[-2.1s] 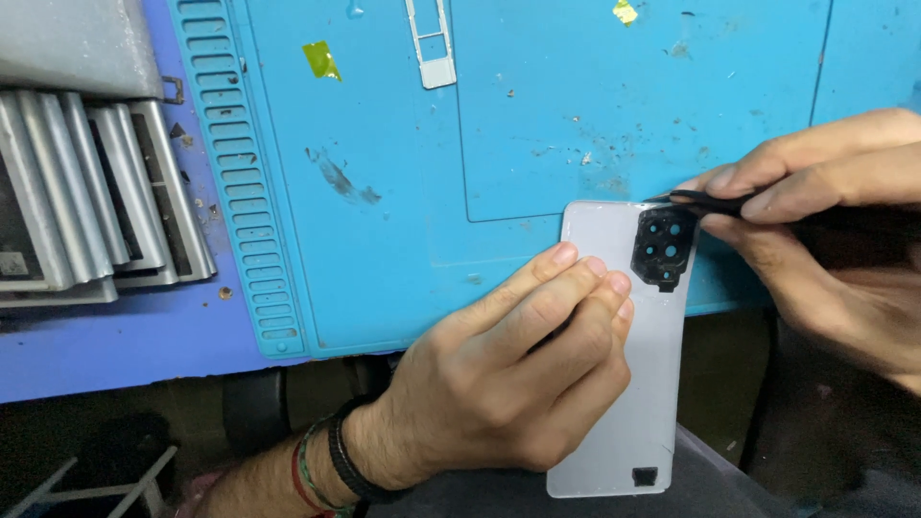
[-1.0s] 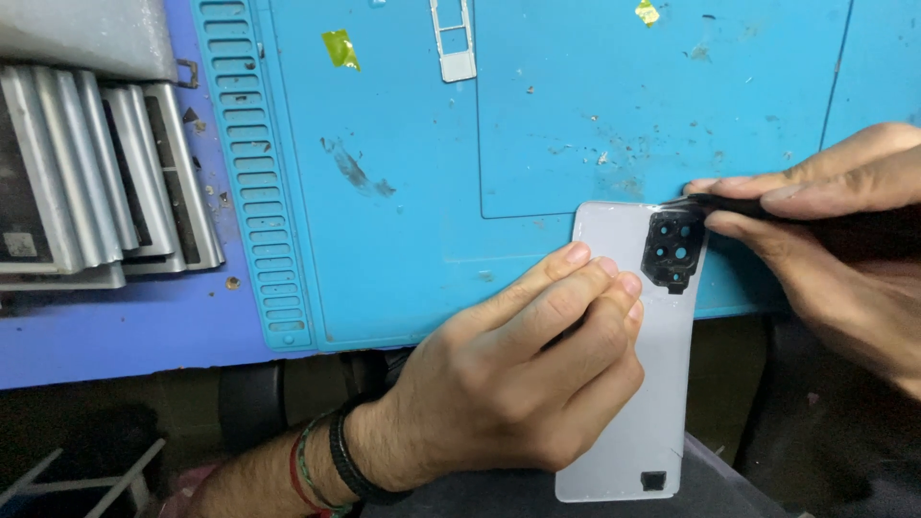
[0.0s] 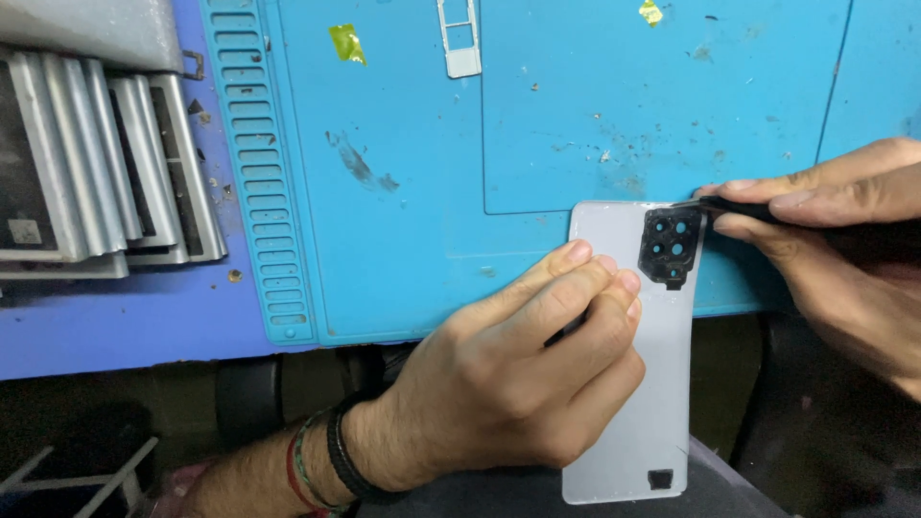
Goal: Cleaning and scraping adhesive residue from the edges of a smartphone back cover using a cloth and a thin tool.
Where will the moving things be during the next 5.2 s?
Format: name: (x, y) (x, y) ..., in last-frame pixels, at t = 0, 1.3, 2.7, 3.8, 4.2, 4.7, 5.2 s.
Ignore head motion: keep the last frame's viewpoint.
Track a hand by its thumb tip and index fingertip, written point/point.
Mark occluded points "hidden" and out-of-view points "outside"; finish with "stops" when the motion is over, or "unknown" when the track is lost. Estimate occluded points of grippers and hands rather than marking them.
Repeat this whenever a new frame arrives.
lavender smartphone back cover: (642, 351) (632, 354) (628, 354) (624, 359) (619, 357) stops
left hand: (632, 308)/(613, 331) (629, 302)/(599, 346) (622, 304)/(599, 342) (616, 316)/(597, 344) (609, 314)/(592, 343) stops
right hand: (719, 208)/(754, 223) (709, 212)/(729, 226) (714, 212)/(745, 223) (710, 201)/(744, 218) (696, 215)/(726, 237) (720, 219)/(765, 238) (703, 222)/(730, 243)

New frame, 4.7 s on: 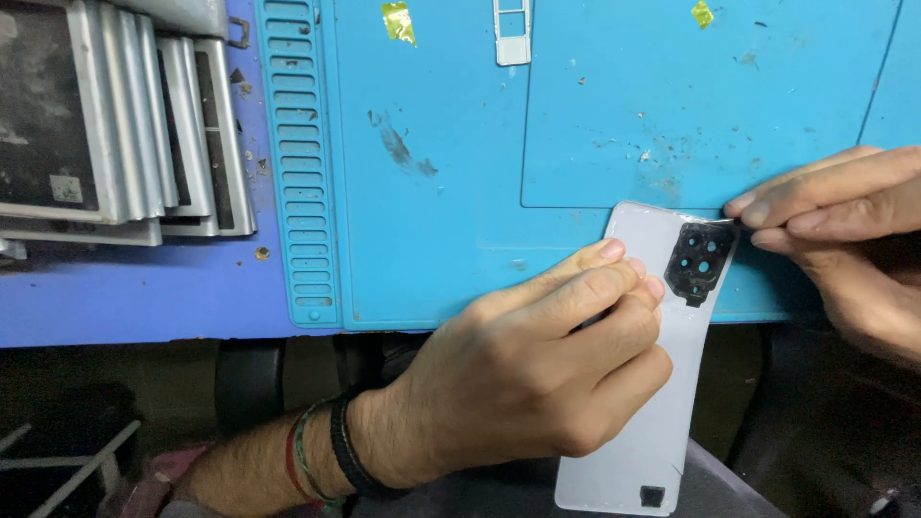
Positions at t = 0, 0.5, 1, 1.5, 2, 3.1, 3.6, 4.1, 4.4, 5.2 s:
lavender smartphone back cover: (656, 358) (657, 357) (654, 358) (644, 359) (643, 360) (637, 358) (638, 358) (637, 359) (635, 358) (654, 358)
black curved tweezers: (849, 242) (841, 244) (836, 220) (786, 225) (777, 213) (776, 208) (777, 210) (777, 205) (772, 207) (868, 123)
right hand: (751, 227)/(797, 247) (734, 229)/(760, 251) (759, 230)/(810, 214) (669, 219)/(696, 220) (674, 207)/(704, 204) (668, 204)/(687, 202) (665, 205)/(685, 203) (669, 199)/(701, 193) (662, 204)/(701, 207) (868, 138)/(841, 110)

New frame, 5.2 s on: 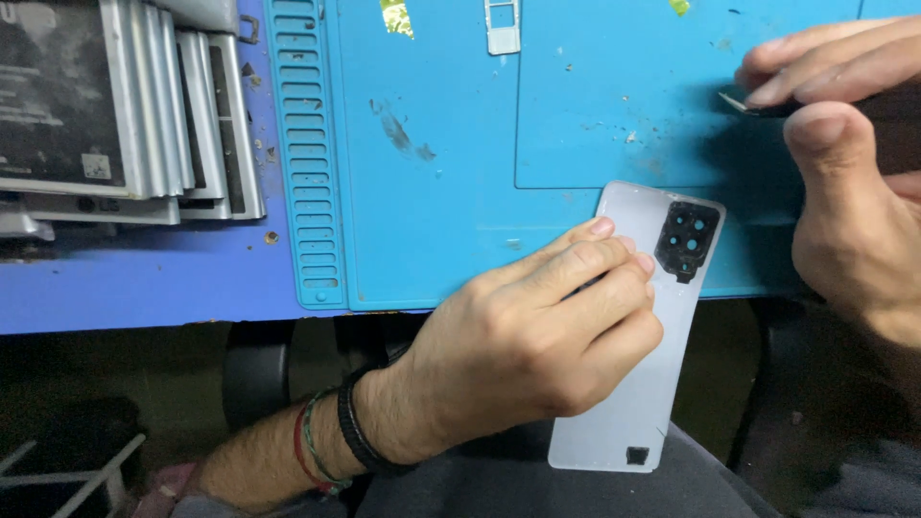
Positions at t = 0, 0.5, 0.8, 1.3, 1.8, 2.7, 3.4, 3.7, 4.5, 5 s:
lavender smartphone back cover: (645, 327) (674, 358) (703, 389) (721, 351) (849, 359) (759, 331) (759, 313) (746, 298) (744, 292) (739, 293)
black curved tweezers: (835, 105) outside outside (885, 150) (857, 152) stops
left hand: (641, 282)/(628, 318) (678, 304)/(657, 316) (704, 345)/(695, 329) (720, 336)/(711, 316) (853, 317)/(850, 306) (832, 373)/(747, 388) (786, 337)/(730, 359) (777, 325)/(725, 355) (768, 318)/(722, 345) (763, 319)/(719, 350)
right hand: (830, 115)/(809, 93) (884, 223)/(857, 180) outside/(886, 191) (868, 154)/(909, 88) (889, 243)/(849, 233) (738, 227)/(693, 211) (750, 234)/(719, 236) (756, 238)/(724, 239) (750, 242)/(726, 252) (739, 244)/(730, 260)

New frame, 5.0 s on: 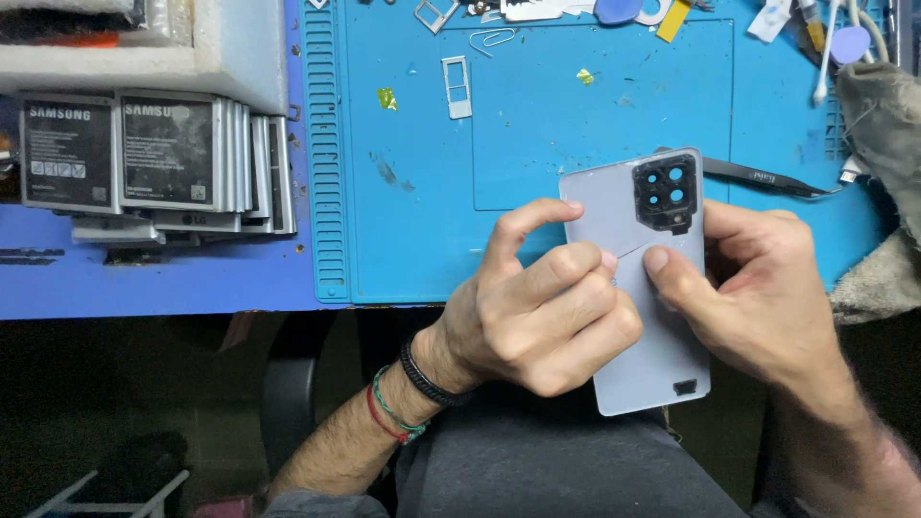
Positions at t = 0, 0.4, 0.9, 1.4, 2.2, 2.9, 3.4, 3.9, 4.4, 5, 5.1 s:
lavender smartphone back cover: (638, 281) (644, 286) (645, 286) (646, 287) (647, 282) (697, 271) (579, 176) (336, 229) (343, 192) (294, 186) (293, 181)
dirty beige cloth: (885, 194) (885, 194) (885, 194) (885, 194) (885, 194) (885, 194) (885, 194) outside outside (640, 262) (630, 266)
left hand: (608, 278)/(601, 313) (611, 276)/(607, 303) (619, 284)/(611, 310) (615, 280)/(607, 309) (629, 267)/(630, 280) (699, 272)/(667, 275) (513, 192)/(518, 200) (268, 193)/(308, 178) (260, 139)/(302, 190) (203, 153)/(245, 217) (200, 153)/(244, 216)
right hand: (656, 250)/(655, 266) (655, 245)/(636, 258) (668, 253)/(643, 265) (660, 250)/(640, 261) (668, 235)/(657, 250) (696, 251)/(692, 226) (803, 172)/(757, 182) (888, 217)/(908, 202) outside (601, 314)/(670, 241) (615, 310)/(645, 245)

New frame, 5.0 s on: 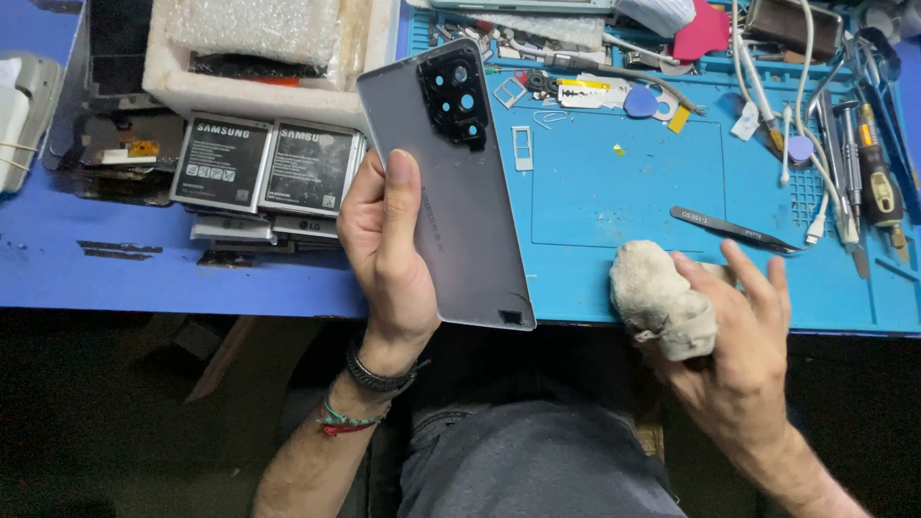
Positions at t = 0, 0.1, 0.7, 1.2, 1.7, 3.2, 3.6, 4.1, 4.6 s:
lavender smartphone back cover: (452, 194) (453, 190) (448, 184) (456, 187) (469, 198) (560, 248) (580, 253) (758, 215) (746, 225)
dirty beige cloth: (662, 299) (652, 304) (783, 502) outside outside outside stops
white bubble wrap sheet: (540, 29) (540, 29) (540, 29) (540, 29) (540, 29) (540, 29) (540, 29) (540, 29) (565, 18)
left hand: (400, 162)/(403, 216) (399, 162)/(403, 215) (402, 158)/(393, 219) (407, 161)/(425, 197) (424, 161)/(452, 173) (552, 203)/(539, 224) (581, 213)/(541, 250) (573, 84)/outside (528, 24)/outside
right hand: (640, 336)/(701, 272) (650, 333)/(679, 275) (807, 496)/(677, 475) outside outside/(806, 486) unknown

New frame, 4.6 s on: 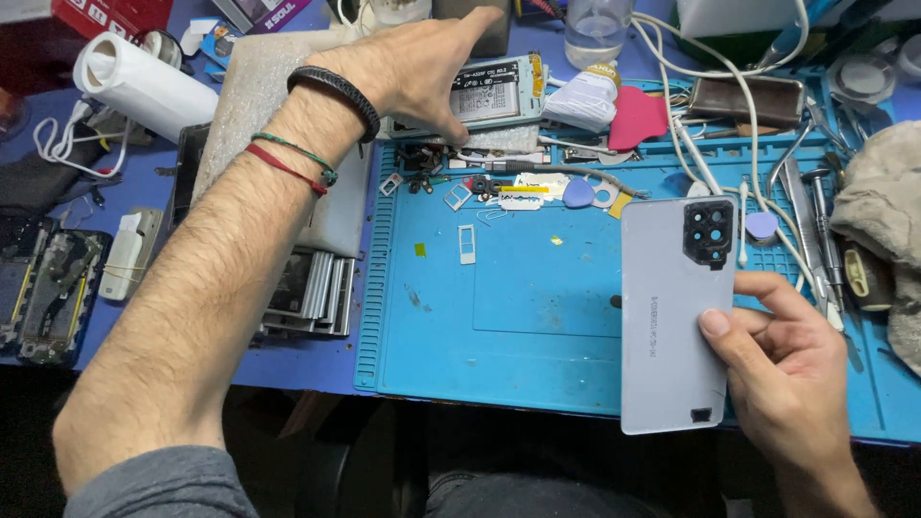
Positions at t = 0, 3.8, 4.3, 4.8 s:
lavender smartphone back cover: (676, 314) (816, 444) (912, 446) (800, 362)
black curved tweezers: (616, 302) (694, 323) (796, 280) (731, 292)
opened smartphone with exposed battery: (475, 94) (526, 335) stops
white bubble wrap sheet: (489, 137) (511, 389) stops
left hand: (459, 145)/(495, 21) (594, 268)/(621, 216) unknown
right hand: (713, 315)/(711, 287) (757, 339)/(774, 336) (873, 327)/(887, 324) (762, 247)/(771, 236)

